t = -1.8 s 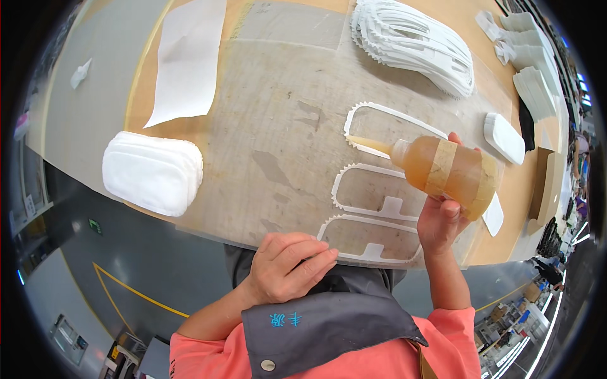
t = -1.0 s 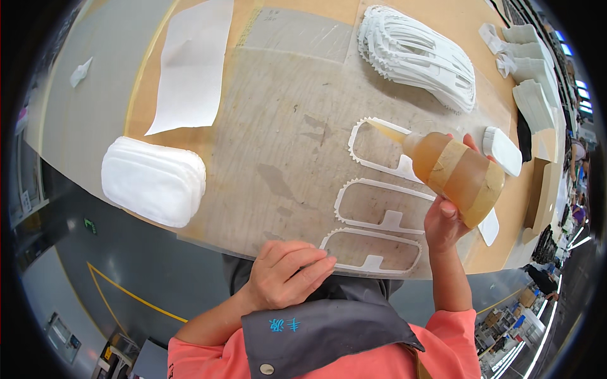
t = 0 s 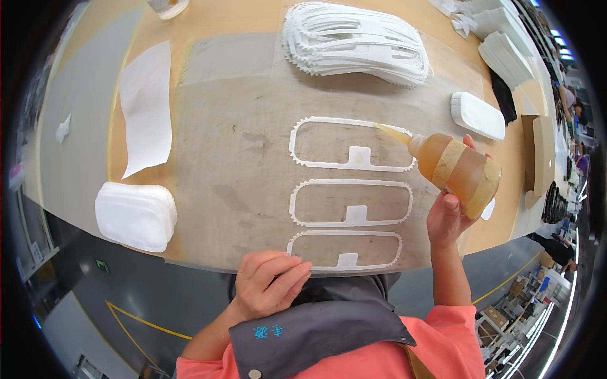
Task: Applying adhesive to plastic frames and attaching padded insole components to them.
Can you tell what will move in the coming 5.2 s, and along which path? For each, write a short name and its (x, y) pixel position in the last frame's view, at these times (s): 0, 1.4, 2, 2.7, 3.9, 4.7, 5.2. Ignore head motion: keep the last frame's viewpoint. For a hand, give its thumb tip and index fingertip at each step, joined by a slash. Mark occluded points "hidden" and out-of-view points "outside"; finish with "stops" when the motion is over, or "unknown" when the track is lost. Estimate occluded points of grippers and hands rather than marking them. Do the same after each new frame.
amber glue squeeze bottle: (455, 170) (476, 200) (464, 200) (434, 185) (512, 211) stops
white oblong fabric pad layers: (487, 209) (487, 209) (487, 209) (487, 209) (469, 185) (415, 252) (350, 245)
left hand: (302, 271)/(308, 264) (317, 276)/(322, 270) (315, 278)/(321, 272) (306, 275)/(312, 271) (320, 291)/(330, 289) (370, 264)/(371, 247) (297, 249)/(290, 245)
right hand: (451, 202)/(491, 153) (486, 220)/(486, 188) (478, 219)/(474, 183) (446, 199)/(443, 163) (490, 205)/(489, 209) (472, 255)/(477, 241) (407, 245)/(407, 245)

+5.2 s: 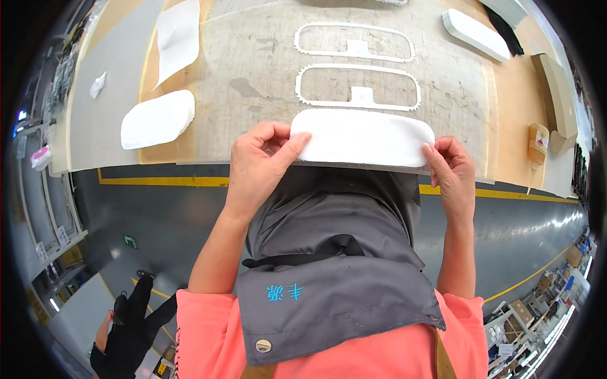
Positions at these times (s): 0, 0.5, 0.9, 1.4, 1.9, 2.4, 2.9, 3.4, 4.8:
white oblong fabric pad layers: (362, 137) (360, 136) (360, 137) (359, 140) (359, 143) (357, 144) (356, 146) (357, 140) (396, 134)
left hand: (304, 134)/(299, 137) (301, 134)/(292, 137) (304, 135)/(293, 138) (302, 140)/(290, 143) (300, 143)/(288, 143) (297, 148)/(278, 135) (296, 151)/(276, 136) (314, 184)/(289, 121) (363, 133)/(370, 129)
right hand: (426, 145)/(427, 149) (418, 148)/(424, 154) (420, 147)/(426, 155) (417, 152)/(426, 159) (416, 159)/(425, 163) (413, 157)/(423, 165) (413, 161)/(424, 163) (391, 190)/(427, 136) (384, 162)/(388, 151)

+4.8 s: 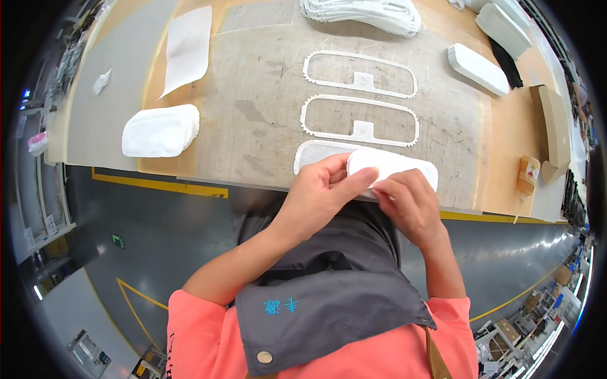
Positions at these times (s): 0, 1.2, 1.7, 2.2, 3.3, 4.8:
white oblong fabric pad layers: (392, 168) (362, 126) (360, 125) (363, 126) (360, 128) (350, 118)
left hand: (361, 167)/(367, 161) (310, 116)/(301, 123) (309, 118)/(297, 122) (310, 119)/(297, 123) (302, 122)/(287, 112) (315, 166)/(314, 139)
right hand: (378, 193)/(383, 185) (417, 132)/(420, 141) (412, 133)/(420, 142) (414, 134)/(422, 142) (430, 138)/(437, 140) (350, 120)/(351, 112)

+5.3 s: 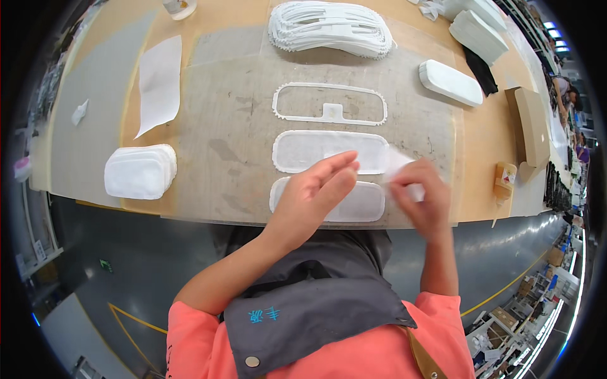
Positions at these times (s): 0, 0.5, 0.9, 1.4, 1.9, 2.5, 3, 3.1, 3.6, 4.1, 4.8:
white oblong fabric pad layers: (400, 167) (359, 200) (336, 110) (331, 106) (330, 107) (331, 108) (329, 110) (330, 111) (333, 105) (327, 102) (434, 84)
left hand: (352, 178)/(353, 159) (330, 192)/(341, 184) (285, 107)/(279, 113) (283, 102)/(273, 109) (282, 104)/(270, 109) (281, 108)/(269, 111) (279, 108)/(267, 112) (278, 108)/(266, 109) (329, 138)/(320, 90) (264, 141)/(233, 99) (300, 153)/(290, 111)
right hand: (394, 183)/(401, 175) (383, 219)/(385, 187) (395, 114)/(395, 119) (389, 112)/(393, 120) (386, 113)/(391, 120) (386, 116)/(393, 124) (383, 117)/(391, 125) (383, 117)/(391, 124) (336, 149)/(356, 95) (318, 117)/(317, 108) (461, 91)/(453, 76)

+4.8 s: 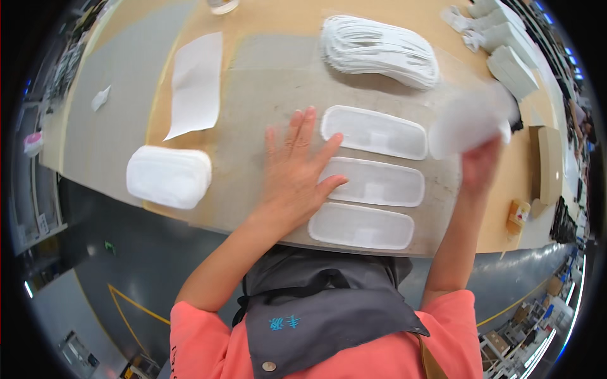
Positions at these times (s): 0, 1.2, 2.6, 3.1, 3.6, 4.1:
white oblong fabric pad layers: (469, 121) (483, 184) stops
white toothed plastic frame: (361, 226) (361, 226) (361, 226) (355, 224) (363, 219) (362, 262)
left hand: (341, 178)/(335, 135) (347, 209)/(340, 160) (357, 259)/(371, 219) (380, 238)/(392, 210) (359, 249)/(356, 197) (284, 212)/(284, 170)
right hand: (493, 132)/(487, 116) (351, 226)/(380, 174) (404, 249)/(404, 246) (409, 247)/(411, 246) (409, 220)/(395, 215) (389, 273)/(396, 259)

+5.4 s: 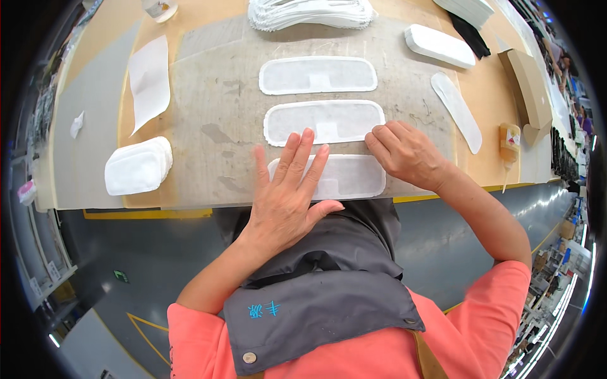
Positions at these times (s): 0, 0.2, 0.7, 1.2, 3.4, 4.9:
white toothed plastic frame: (324, 122) (324, 122) (331, 121) (313, 122) (327, 180) (332, 171)
white toothed plastic frame: (318, 75) (318, 75) (318, 75) (318, 75) (318, 74) (328, 165)
left hand: (337, 209)/(324, 148) (351, 180)/(346, 130) (354, 146)/(353, 103) (266, 140)/(234, 101) unknown
right hand: (384, 149)/(380, 143) (387, 143)/(384, 139) (406, 94)/(382, 119) (346, 120)/(348, 105) (377, 95)/(380, 94) (390, 160)/(395, 161)

